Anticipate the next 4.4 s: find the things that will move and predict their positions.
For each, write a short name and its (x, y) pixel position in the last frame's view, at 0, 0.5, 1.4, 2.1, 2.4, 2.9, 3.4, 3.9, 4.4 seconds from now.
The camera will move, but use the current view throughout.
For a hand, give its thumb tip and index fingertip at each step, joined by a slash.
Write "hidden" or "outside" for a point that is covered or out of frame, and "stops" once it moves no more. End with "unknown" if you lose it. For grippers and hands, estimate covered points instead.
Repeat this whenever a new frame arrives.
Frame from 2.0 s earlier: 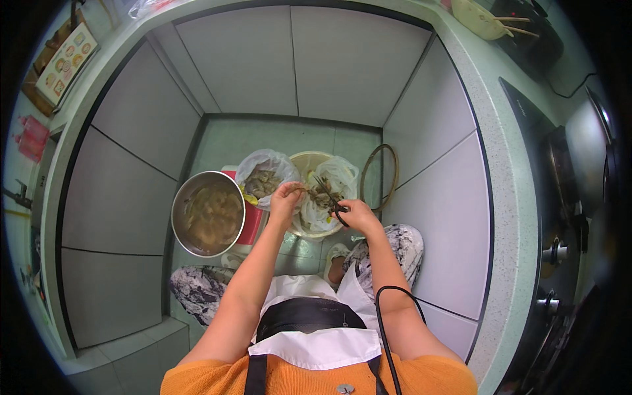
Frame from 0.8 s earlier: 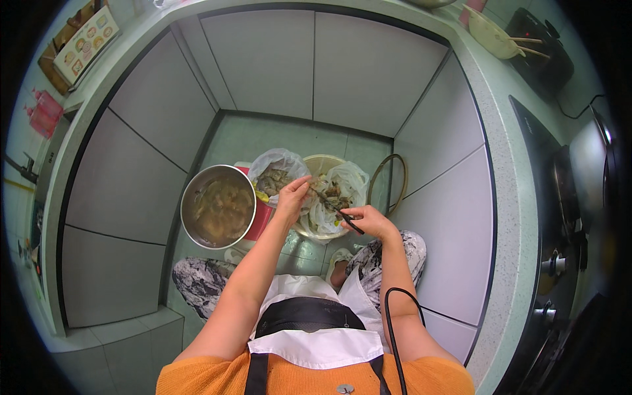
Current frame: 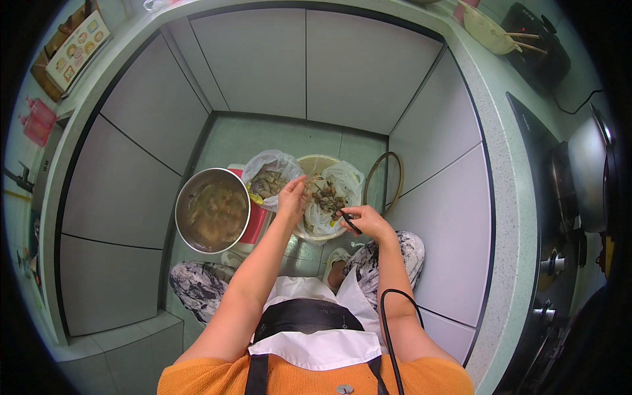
right hand: (342, 223)/(339, 216) (343, 225)/(341, 215) (340, 227)/(338, 216) (340, 223)/(338, 214) (338, 221)/(336, 214) (353, 220)/(346, 205) stops

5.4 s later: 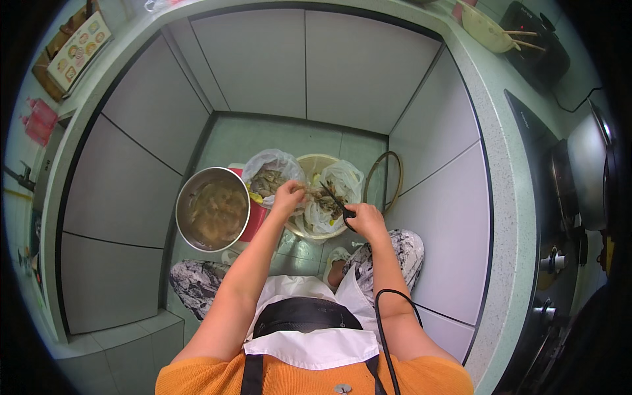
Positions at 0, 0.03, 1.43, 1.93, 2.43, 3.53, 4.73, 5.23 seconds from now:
black scissors: (340, 204) (338, 204) (331, 210) (330, 211) (331, 212) (322, 182) (316, 178) (321, 206)
raw grey shrimp: (304, 190) (304, 189) (290, 193) (304, 196) (302, 195) (306, 201) (309, 198) (286, 186)
left hand: (303, 191)/(305, 187) (302, 191)/(304, 187) (296, 193)/(291, 192) (305, 198)/(301, 195) (304, 197)/(302, 195) (301, 205)/(304, 196) (306, 193)/(307, 192) (280, 181)/(286, 181)
right hand: (350, 219)/(348, 207) (349, 220)/(346, 207) (328, 220)/(328, 215) (325, 219)/(325, 217) (327, 217)/(330, 221) (318, 204)/(323, 185) (312, 201)/(324, 181) (333, 208)/(319, 215)

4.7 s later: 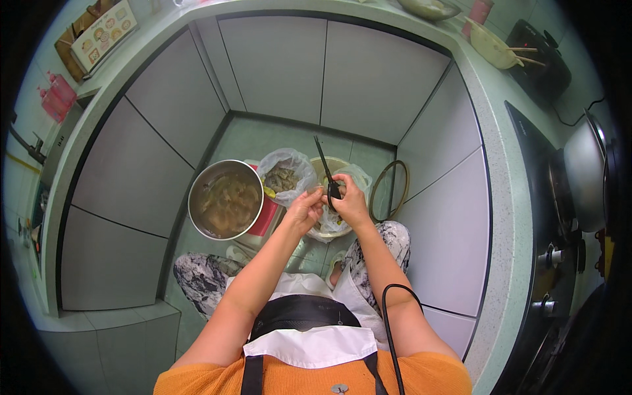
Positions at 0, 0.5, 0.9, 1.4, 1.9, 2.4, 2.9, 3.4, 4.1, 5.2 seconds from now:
black scissors: (329, 176) (333, 201) (332, 207) (332, 207) (328, 207) stops
raw grey shrimp: (321, 195) (299, 182) (297, 174) (298, 175) stops
left hand: (318, 190)/(319, 189) (294, 177)/(299, 178) (288, 169)/(293, 169) (288, 171)/(292, 172) (292, 171)/(296, 171) (293, 171)/(298, 168) (300, 170)/(308, 168) stops
right hand: (324, 197)/(336, 179) (344, 203)/(330, 211) (349, 211)/(332, 220) (347, 211)/(331, 219) (338, 216)/(327, 219) (332, 216)/(324, 219) (332, 216)/(329, 218) (330, 219)/(325, 221) (332, 216)/(325, 219) (327, 220)/(322, 220)

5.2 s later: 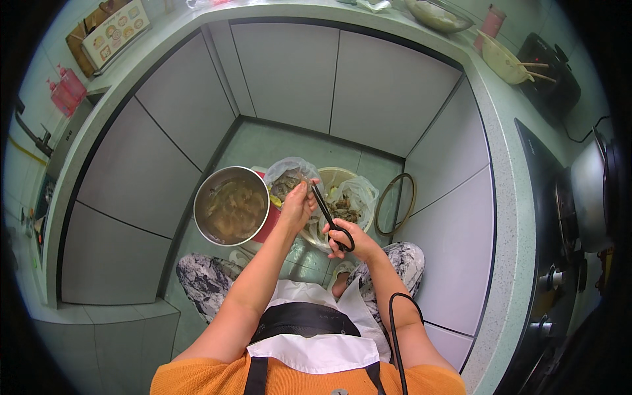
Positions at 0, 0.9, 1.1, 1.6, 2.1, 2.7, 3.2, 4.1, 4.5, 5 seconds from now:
left hand: (304, 181)/(317, 181) (304, 180)/(315, 177) (306, 181)/(317, 181) (309, 182)/(318, 186) (305, 178)/(317, 181) (310, 183)/(317, 192) (294, 179)/(305, 182) (293, 178)/(302, 181) (299, 181)/(307, 184) (304, 183)/(312, 188)

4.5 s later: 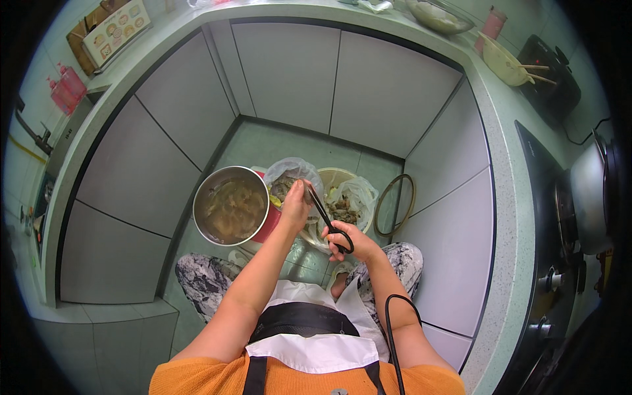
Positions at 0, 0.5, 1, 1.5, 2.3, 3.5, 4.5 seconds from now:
black scissors: (328, 223) (329, 224) (331, 220) (331, 218) (331, 222) (329, 220) (338, 210)
raw grey shrimp: (306, 192) (309, 194) (313, 194) (316, 197) (312, 196) (312, 194) (292, 202)
left hand: (299, 181)/(307, 184) (303, 184)/(312, 188) (309, 182)/(316, 187) (312, 187)/(318, 192) (308, 185)/(315, 190) (308, 183)/(316, 188) (295, 198)/(298, 198)
right hand: (329, 237)/(326, 236) (330, 236)/(327, 235) (329, 234)/(329, 233) (330, 233)/(329, 231) (332, 234)/(327, 234) (329, 234)/(328, 233) (334, 224)/(347, 212)

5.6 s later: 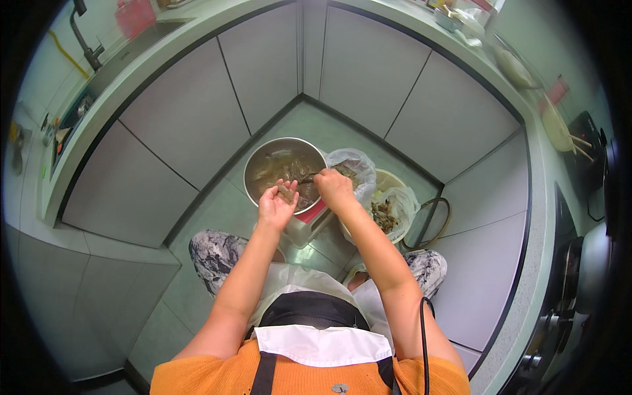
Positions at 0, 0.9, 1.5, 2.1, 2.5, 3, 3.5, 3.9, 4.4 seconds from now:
black scissors: (310, 178) (300, 190) stops
raw grey shrimp: (284, 193) (384, 203) (380, 200) stops
left hand: (274, 184)/(280, 181) (380, 190)/(389, 192) (373, 187)/(380, 187) (377, 198)/(381, 186) (381, 200)/(382, 183) (382, 199)/(381, 185) (378, 203)/(378, 188) (378, 203)/(380, 191) (376, 197)/(377, 185)
right hand: (322, 183)/(321, 183) (393, 213)/(393, 205) (387, 208)/(387, 201) (388, 205)/(389, 201) (390, 203)/(392, 200) (390, 204)/(391, 201) (386, 207)/(388, 203) (385, 207)/(386, 204) (394, 202)/(393, 195)

